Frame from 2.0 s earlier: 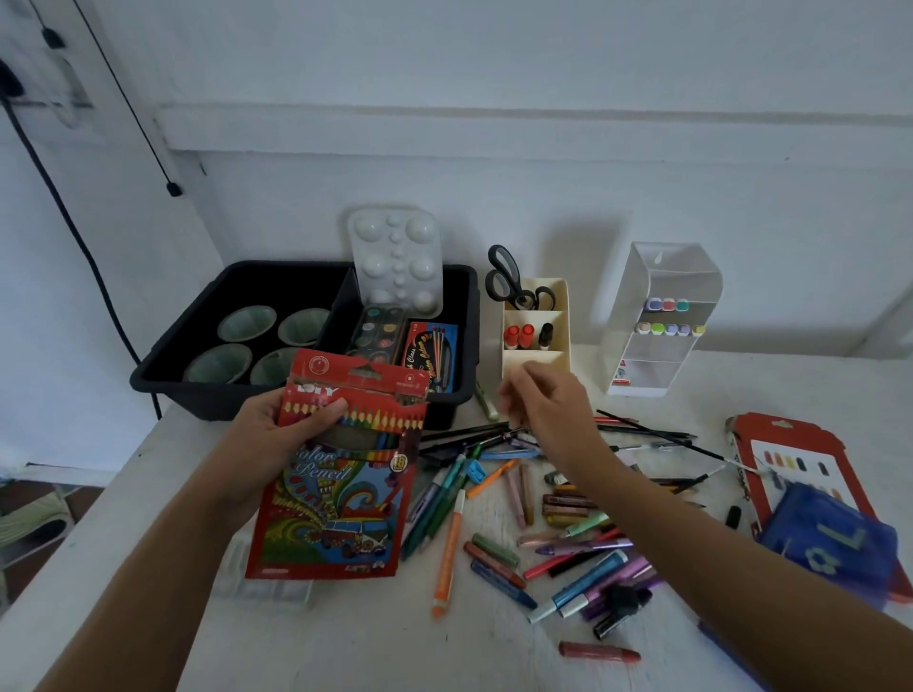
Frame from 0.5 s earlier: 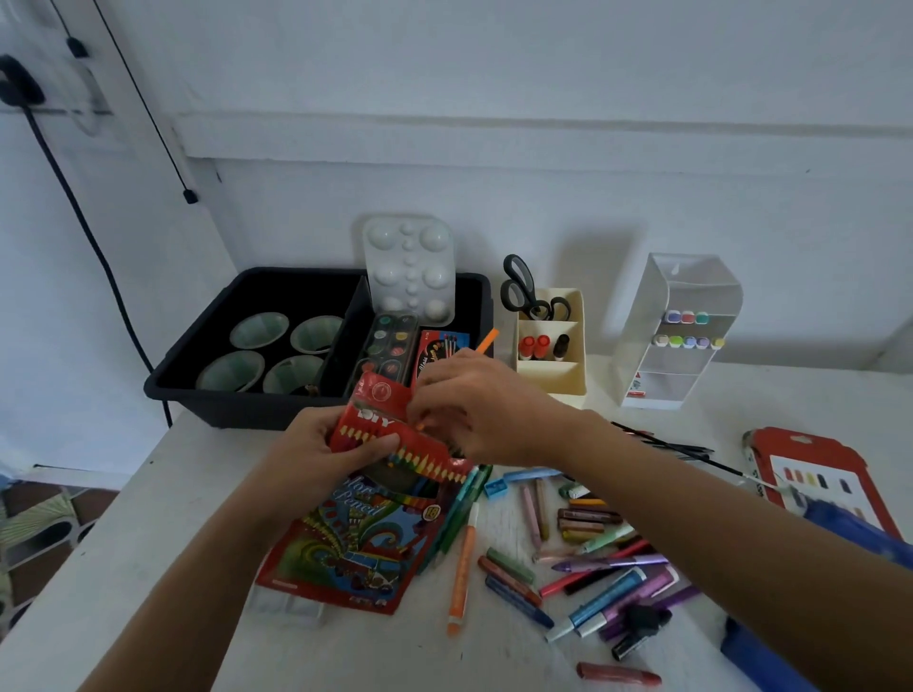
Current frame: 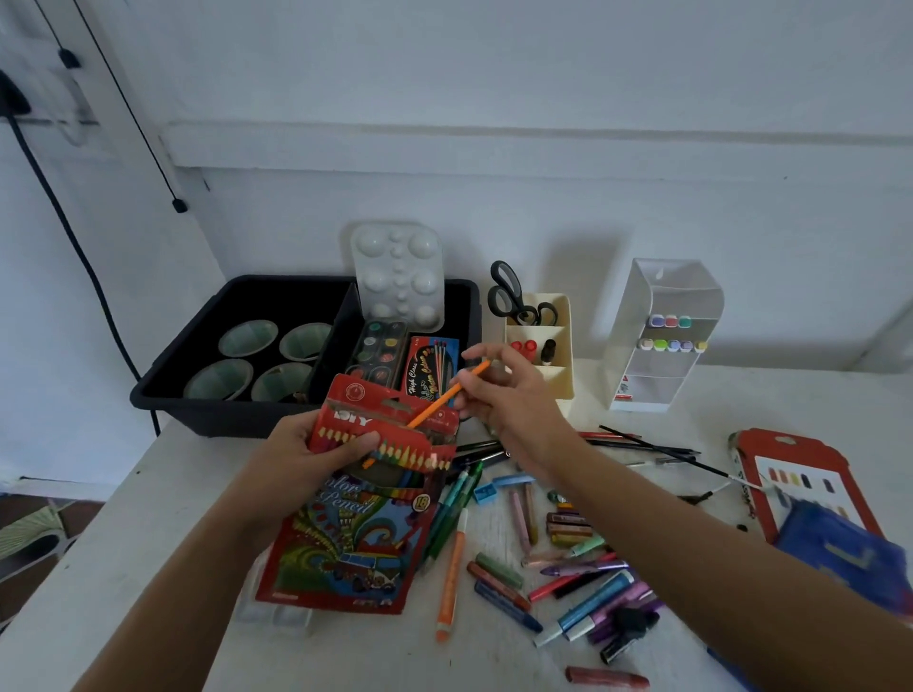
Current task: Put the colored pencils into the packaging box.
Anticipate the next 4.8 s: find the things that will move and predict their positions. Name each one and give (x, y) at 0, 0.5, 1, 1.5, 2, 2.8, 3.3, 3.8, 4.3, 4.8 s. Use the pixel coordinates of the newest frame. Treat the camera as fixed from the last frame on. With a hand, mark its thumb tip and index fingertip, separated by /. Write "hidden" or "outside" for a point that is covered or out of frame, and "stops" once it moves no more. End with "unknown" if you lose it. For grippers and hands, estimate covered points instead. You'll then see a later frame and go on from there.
red colored pencil box: (361, 497) (376, 495) (364, 504) (349, 486) (320, 481) (359, 479) (383, 498) (434, 499) (460, 494) (462, 492)
orange pencil: (435, 407) (428, 437) hidden hidden hidden hidden hidden hidden hidden hidden
dark green pencil: hidden hidden hidden (466, 449) (459, 461) (445, 404) (464, 388) (495, 401) hidden hidden
left hand: (379, 438)/(377, 435) (392, 432)/(393, 434) (379, 441)/(379, 442) (357, 425)/(359, 426) (329, 422)/(332, 423) (378, 428)/(380, 424) (405, 441)/(401, 439) (449, 435)/(446, 435) (484, 430)/(465, 431) (466, 427)/(462, 430)
right hand: (463, 382)/(465, 363) (440, 382)/(435, 368) (449, 445)/(436, 422) (484, 471)/(479, 460) (477, 454)/(461, 440) (470, 402)/(452, 393) (487, 353)/(486, 333) (495, 387)/(515, 362) (560, 406)/(545, 406) (589, 499)/(581, 492)

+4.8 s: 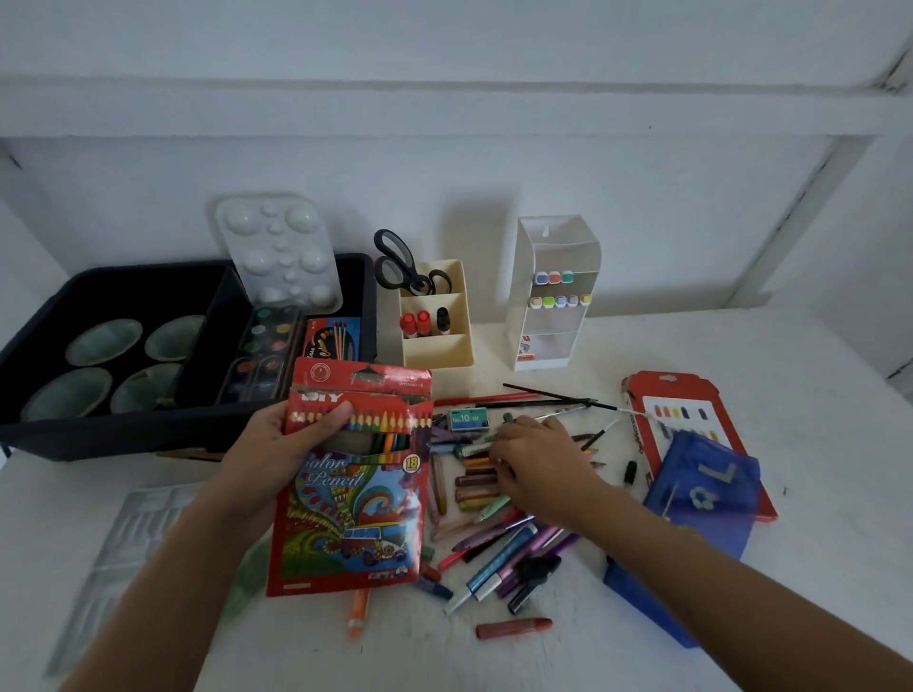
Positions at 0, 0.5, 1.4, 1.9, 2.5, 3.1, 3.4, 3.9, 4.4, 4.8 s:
red colored pencil box: (354, 477) (343, 483) (322, 496) (320, 509) (310, 506) (250, 507) (264, 517) (279, 519) (293, 505) (289, 504)
yellow-orange pencil: hidden hidden (414, 345) (416, 375) (356, 419) hidden hidden hidden hidden hidden
neon pink pencil: (481, 541) (481, 541) (481, 541) (481, 541) (481, 541) (481, 541) (479, 538) (453, 503) (443, 407) (398, 349)
green crayon: (411, 546) (411, 546) (411, 546) (411, 546) (411, 546) (411, 546) (411, 546) (402, 529) (399, 515) (399, 515)
left hand: (350, 409)/(352, 413) (351, 417)/(346, 419) (351, 424)/(348, 424) (334, 438)/(338, 433) (321, 436)/(322, 430) (240, 436)/(246, 434) (256, 448)/(260, 445) (269, 453)/(273, 448) (290, 437)/(293, 436) (302, 437)/(304, 434)
right hand: (491, 461)/(486, 455) (502, 464)/(486, 456) (382, 393)/(357, 386) (444, 327)/(446, 323) (354, 387)/(384, 338) (402, 467)/(395, 466) (438, 556)/(425, 532) (430, 504)/(421, 496) (422, 368)/(411, 370) (339, 394)/(320, 401)

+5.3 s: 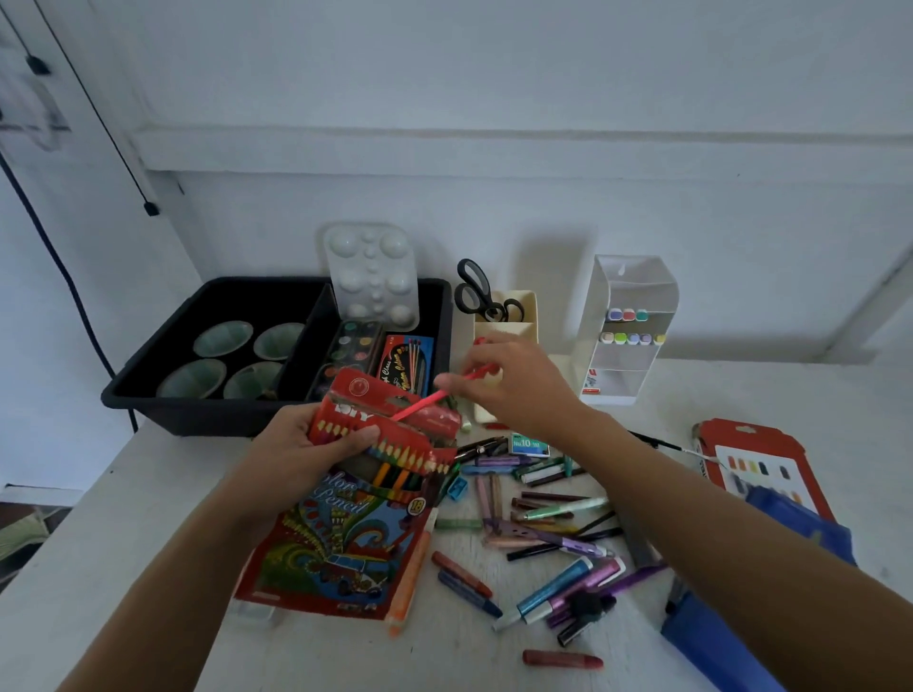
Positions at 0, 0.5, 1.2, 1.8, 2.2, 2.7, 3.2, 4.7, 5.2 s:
red colored pencil box: (351, 497) (345, 497) (402, 505) (403, 485) (406, 498) (395, 490) (424, 476) (418, 460) (375, 512)
neon pink pencil: (435, 397) (432, 377) (382, 419) (395, 401) (408, 416) hidden hidden hidden hidden
red pencil: (543, 430) (543, 430) (543, 430) (543, 430) (543, 430) (543, 430) hidden (509, 350) (437, 384)
left hand: (379, 432)/(378, 433) (368, 438)/(369, 438) (370, 427)/(398, 446) (399, 445)/(397, 438) (385, 438)/(391, 428) (387, 426)/(383, 396) (413, 412)/(414, 398) (424, 403)/(423, 390) (380, 452)/(385, 436)
right hand: (436, 376)/(461, 385) (451, 340)/(456, 344) (374, 361)/(374, 376) (395, 360)/(407, 354) (409, 377)/(414, 372) (388, 376)/(397, 373) (524, 364)/(521, 369) (561, 349)/(550, 356) (426, 387)/(416, 391)

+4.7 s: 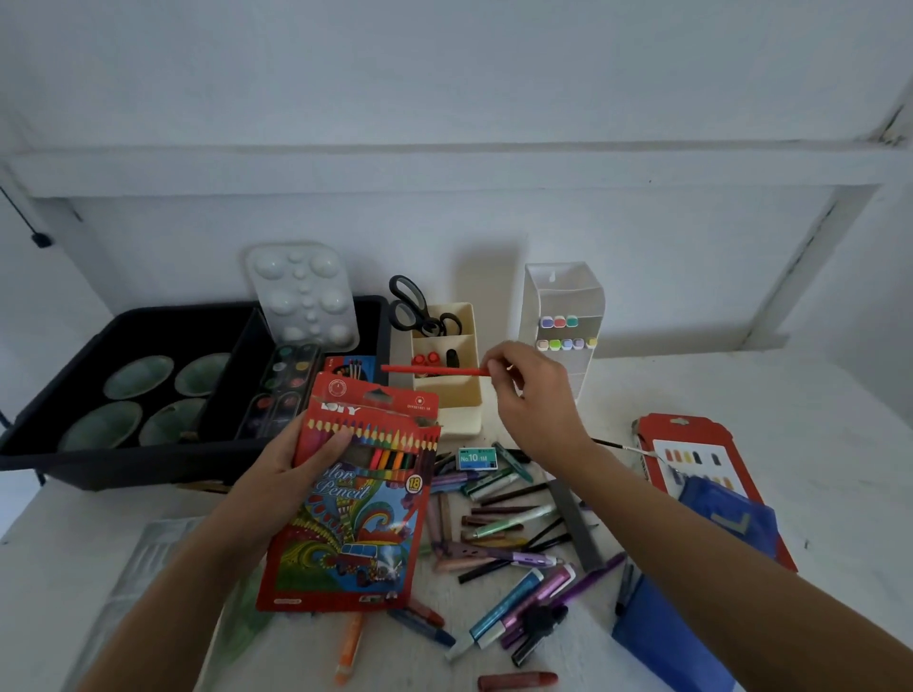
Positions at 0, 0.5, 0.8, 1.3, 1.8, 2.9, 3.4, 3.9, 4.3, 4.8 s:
red colored pencil box: (352, 494) (305, 558) (269, 575) (245, 578) (305, 546) (343, 544) (321, 553) (304, 535) (305, 536) (269, 544)
red pencil: (437, 371) (363, 414) (312, 427) (268, 462) hidden hidden hidden hidden hidden hidden
maroon pencil: hidden hidden hidden hidden hidden (474, 451) (409, 412) (367, 398) (333, 404) hidden
left hand: (354, 433)/(354, 418) (308, 492)/(315, 472) (270, 507)/(277, 486) (243, 505)/(253, 494) (304, 478)/(310, 472) (338, 476)/(341, 469) (329, 477)/(335, 473) (299, 466)/(306, 466) (307, 466)/(317, 464) (261, 479)/(269, 476)
right hand: (494, 363)/(483, 370) (356, 415)/(346, 420) (329, 393)/(337, 380) (260, 463)/(280, 433) (416, 440)/(423, 450) (456, 423)/(452, 422) (370, 443)/(349, 445) (369, 367)/(371, 355) (315, 408)/(342, 377) (314, 433)/(314, 442)

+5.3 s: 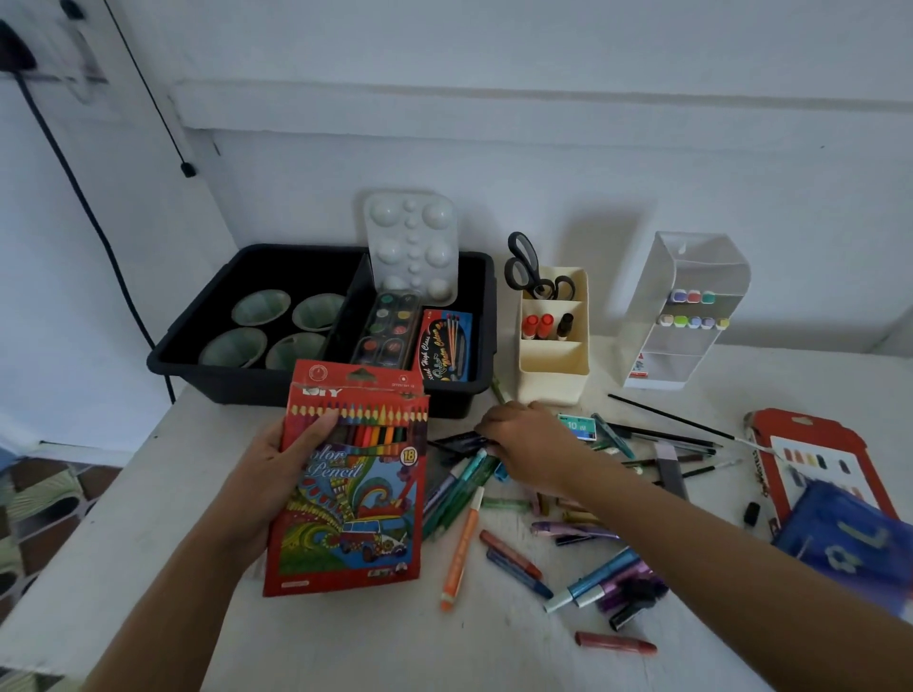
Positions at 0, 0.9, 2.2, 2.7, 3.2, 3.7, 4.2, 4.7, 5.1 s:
red colored pencil box: (349, 477) (328, 480) (400, 506) (440, 519) (445, 506) (454, 490) (445, 482) (434, 473) (430, 468)
dark brown pencil: (464, 448) (476, 438) (434, 368) (431, 378) (427, 401) hidden hidden hidden hidden
left hand: (339, 416)/(343, 425) (314, 419)/(322, 425) (391, 444)/(394, 439) (421, 456)/(432, 460) (422, 440)/(436, 449) (443, 435)/(444, 433) (430, 417)/(435, 421) (421, 407)/(424, 413) (414, 405)/(417, 412)
right hand: (489, 440)/(472, 425) (509, 433)/(485, 412) (419, 386)/(408, 369) (428, 337)/(435, 327) (412, 396)/(419, 367) (434, 382)/(436, 382) (509, 354)/(512, 370) (594, 486)/(584, 466) (602, 483)/(591, 478)

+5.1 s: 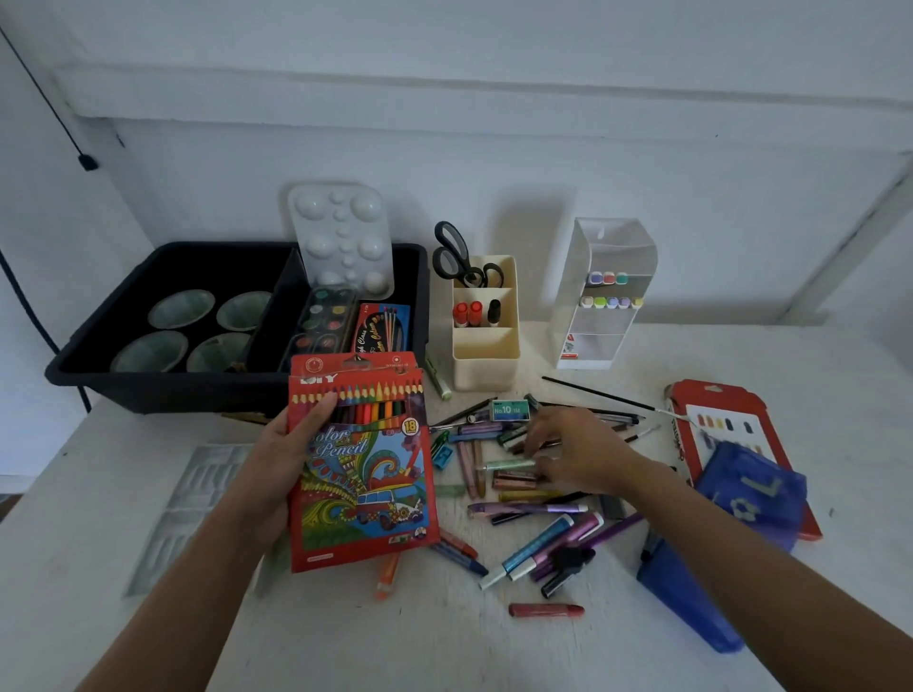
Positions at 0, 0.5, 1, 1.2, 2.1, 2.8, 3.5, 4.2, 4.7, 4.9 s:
red colored pencil box: (361, 459) (370, 457) (367, 463) (363, 467) (379, 476) (423, 462) (429, 464) (419, 462) (384, 452) (372, 466)
brown pencil: hidden (537, 431) (445, 342) (439, 344) (421, 349) (436, 355) hidden hidden hidden hidden
black pencil: (539, 508) (539, 508) (539, 508) (539, 508) (539, 508) (539, 508) (539, 508) (548, 500) (486, 369) (405, 368)
left hand: (340, 398)/(347, 405) (349, 394)/(355, 398) (365, 401)/(369, 404) (367, 404)/(373, 409) (376, 406)/(385, 411) (421, 395)/(430, 402) (424, 397)/(431, 404) (411, 398)/(415, 403) (376, 388)/(382, 396) (373, 398)/(380, 405)
right hand: (534, 461)/(524, 457) (537, 437)/(526, 438) (435, 343)/(421, 339) (408, 365)/(381, 371) (438, 316)/(450, 306) (426, 333)/(441, 330) (574, 480)/(564, 485) (583, 473)/(563, 478) (507, 390)/(499, 387) (456, 360)/(448, 368)

